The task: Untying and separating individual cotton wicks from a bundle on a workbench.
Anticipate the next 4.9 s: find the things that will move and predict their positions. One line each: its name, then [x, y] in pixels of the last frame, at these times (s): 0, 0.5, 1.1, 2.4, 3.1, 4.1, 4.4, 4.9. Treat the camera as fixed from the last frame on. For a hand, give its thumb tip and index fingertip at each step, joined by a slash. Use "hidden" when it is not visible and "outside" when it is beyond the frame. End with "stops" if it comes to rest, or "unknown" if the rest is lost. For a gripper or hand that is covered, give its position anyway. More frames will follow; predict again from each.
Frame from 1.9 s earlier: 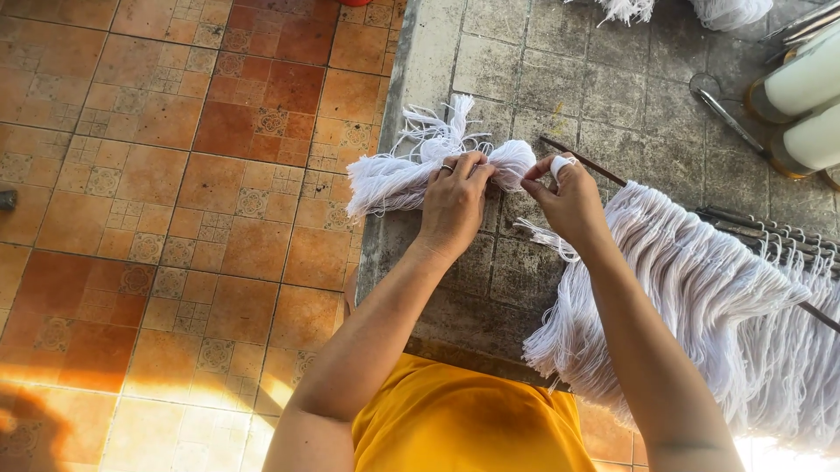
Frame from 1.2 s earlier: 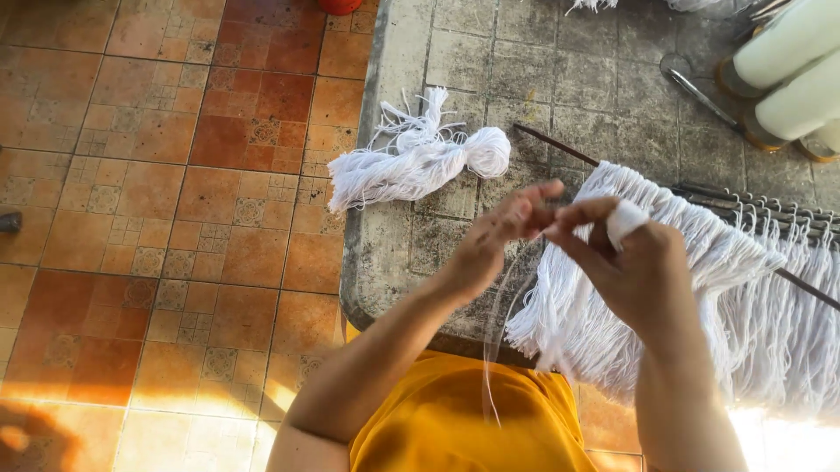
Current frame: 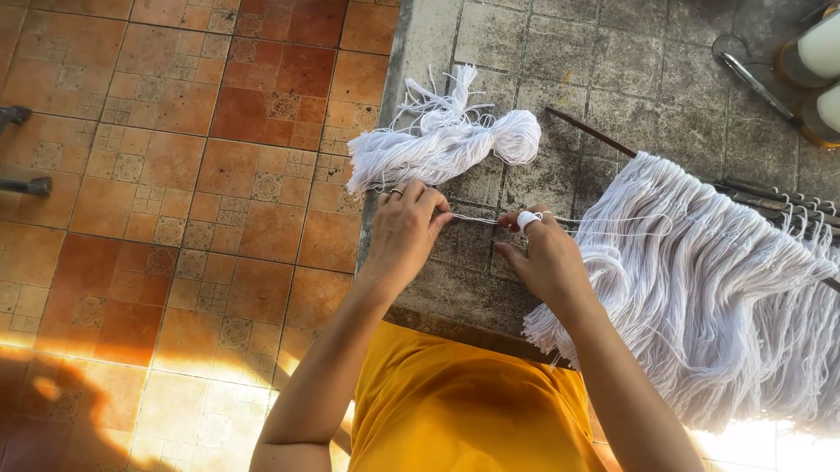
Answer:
small bunch of looped wicks: [529, 223] [522, 233] [537, 235] [579, 235] [633, 228] [598, 234] [584, 236] [596, 240]
single white cotton wick: [483, 220] [480, 236] [495, 228] [512, 234] [511, 255] [562, 244] [549, 242] [538, 237]
left hand: [449, 217]/[442, 213] [461, 210]/[461, 215] [499, 239]/[506, 191] [524, 263]/[526, 266] [554, 281]/[552, 274] [557, 246]/[557, 244] [542, 245]/[541, 246] [519, 225]/[520, 235]
right hand: [497, 250]/[499, 228] [485, 245]/[484, 245] [501, 248]/[500, 236] [508, 255]/[508, 241] [557, 241]/[567, 235] [571, 239]/[562, 248] [561, 240]/[554, 252] [563, 243]/[553, 250]

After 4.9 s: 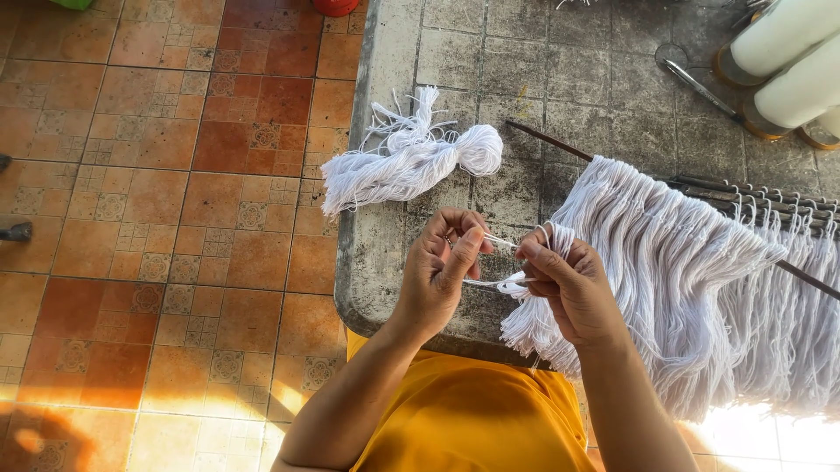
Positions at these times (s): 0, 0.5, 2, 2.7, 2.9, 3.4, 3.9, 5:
small bunch of looped wicks: [558, 241] [557, 239] [571, 240] [596, 241] [573, 238] [536, 166] [597, 334] [562, 219]
left hand: [479, 232]/[482, 242] [496, 245]/[497, 248] [526, 266]/[514, 260] [490, 221]/[488, 221] [466, 181]/[467, 164] [459, 189]/[467, 176] [462, 161]/[462, 148] [408, 242]/[407, 238]
right hand: [527, 247]/[520, 254] [496, 257]/[499, 246] [617, 226]/[556, 190] [751, 207]/[747, 206] [636, 194]/[610, 198] [499, 181]/[505, 178] [575, 373]/[578, 389] [529, 232]/[531, 225]

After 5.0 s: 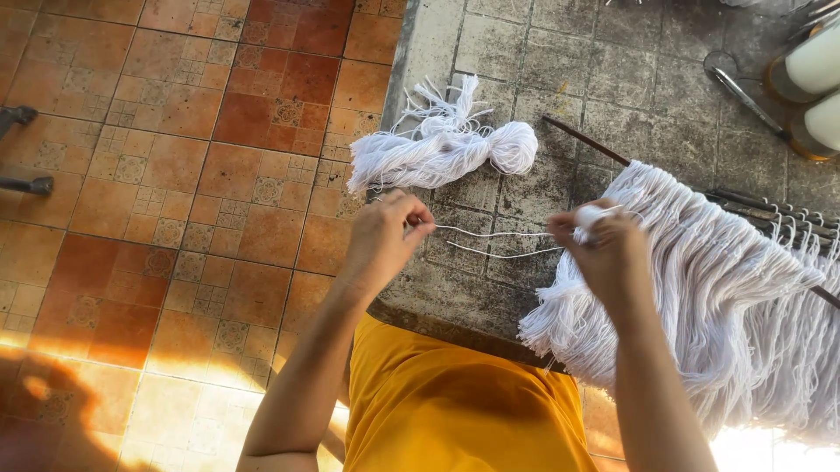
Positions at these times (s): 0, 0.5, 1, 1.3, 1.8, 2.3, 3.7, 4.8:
small bunch of looped wicks: [591, 222] [517, 229] [491, 236] [523, 234] [688, 216] [579, 216] [608, 236] [579, 236]
single white cotton wick: [505, 237] [469, 230] [462, 244] [484, 238] [547, 211] [524, 231] [564, 238] [546, 244]
left hand: [430, 230]/[429, 226] [422, 225]/[414, 222] [453, 233]/[446, 232] [478, 229]/[483, 210] [446, 222]/[450, 223] [506, 252]/[508, 253] [554, 242]/[546, 241] [533, 239]/[527, 238]
right hand: [555, 231]/[557, 225] [490, 257]/[494, 237] [460, 252]/[459, 246] [483, 251]/[488, 248] [649, 201]/[666, 196] [522, 229]/[524, 218] [561, 243]/[567, 244] [573, 238]/[557, 248]

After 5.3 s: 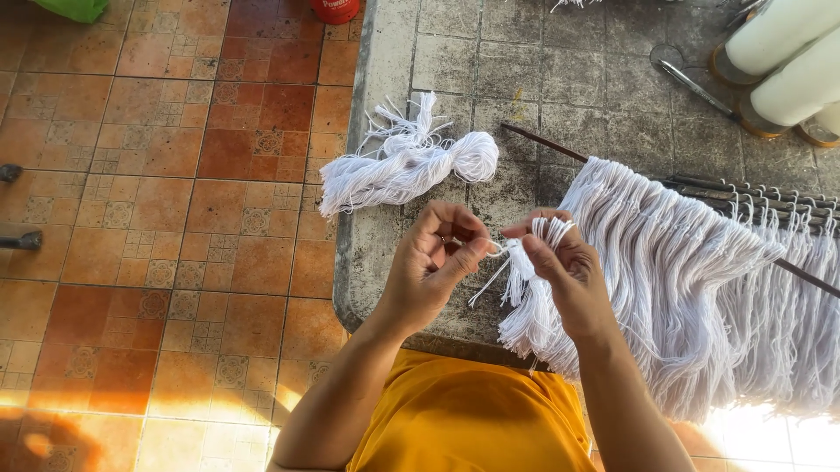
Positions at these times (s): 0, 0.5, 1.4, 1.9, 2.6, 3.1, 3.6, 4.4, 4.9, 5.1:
small bunch of looped wicks: [547, 235] [522, 247] [539, 240] [542, 254] [603, 243] [518, 217] [487, 214] [496, 222] [551, 223] [550, 246]
dark rod draped with wicks: [672, 206] [672, 206] [672, 206] [672, 206] [672, 206] [674, 217] [679, 222] [659, 229] [660, 212] [674, 210]
left hand: [480, 243]/[475, 232] [495, 234]/[496, 222] [523, 265]/[488, 213] [509, 297]/[511, 261] [609, 248]/[601, 249] [525, 169]/[517, 170] [485, 160]/[482, 151] [511, 179]/[512, 165] [540, 260]/[547, 219] [527, 327]/[543, 306]
right hand: [518, 251]/[510, 250] [504, 274]/[499, 268] [586, 234]/[520, 203] [567, 256]/[563, 260] [615, 249]/[624, 247] [761, 266]/[764, 253] [775, 280]/[779, 263] [761, 280]/[769, 261] [756, 259]/[758, 244] [763, 260]/[766, 248]

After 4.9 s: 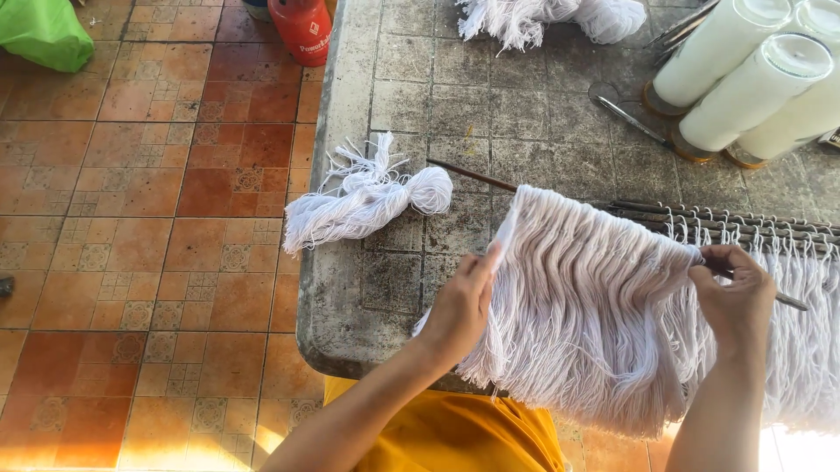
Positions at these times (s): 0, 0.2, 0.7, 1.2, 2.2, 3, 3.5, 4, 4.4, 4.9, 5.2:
knotted bundle of white wicks: [367, 205] [367, 205] [358, 199] [369, 225] [362, 218] stops
small bunch of looped wicks: [499, 245] [499, 267] hidden hidden hidden hidden hidden hidden hidden hidden hidden
single white cotton wick: hidden hidden hidden hidden [431, 377] [425, 263] [413, 269] [433, 259] [398, 269] [442, 254] [408, 264]
left hand: [492, 281]/[495, 242] [481, 348]/[497, 326] [406, 214]/[408, 173] [417, 250]/[418, 221] [412, 236]/[431, 202] [354, 272]/[354, 268] [359, 288]/[349, 289] [364, 300]/[352, 295] [381, 277]/[406, 271] [371, 263]/[372, 263] [398, 275]/[402, 273]
right hand: [697, 270]/[698, 256] [705, 271]/[706, 260] [532, 243]/[529, 214] [448, 247]/[443, 232] [472, 331]/[468, 322] [485, 250]/[488, 236] [430, 285]/[428, 271] [388, 305]/[380, 279] [398, 279]/[394, 269] [526, 252]/[527, 242] [416, 266]/[412, 260]

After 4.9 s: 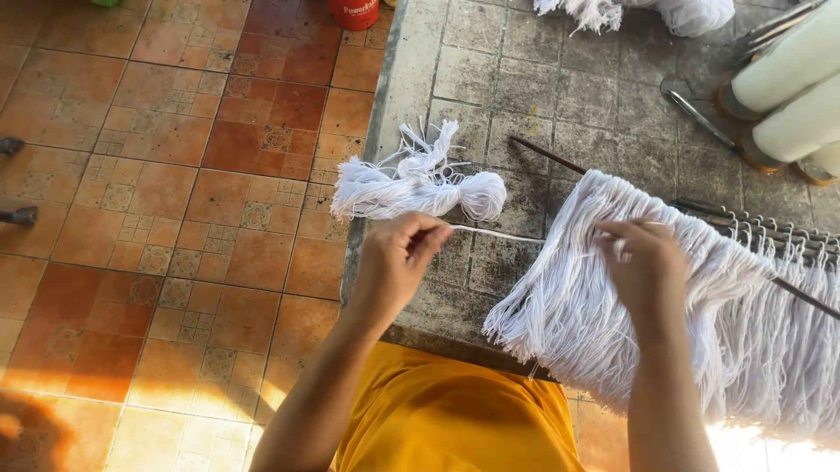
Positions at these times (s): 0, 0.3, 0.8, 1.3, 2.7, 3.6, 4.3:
single white cotton wick: [512, 237] [487, 242] [468, 282] [500, 278] [533, 248] [520, 251] [528, 246]
left hand: [445, 237]/[445, 238] [476, 252]/[478, 251] [515, 274]/[515, 266] [552, 325]/[547, 321] [532, 256]/[526, 259] [511, 241]/[498, 233] [523, 244]/[516, 249]
right hand: [595, 246]/[598, 236] [495, 245]/[494, 238] [524, 274]/[526, 265] [547, 239]/[550, 238] [546, 239]/[538, 252] [533, 248]/[511, 243] [537, 245]/[537, 247]

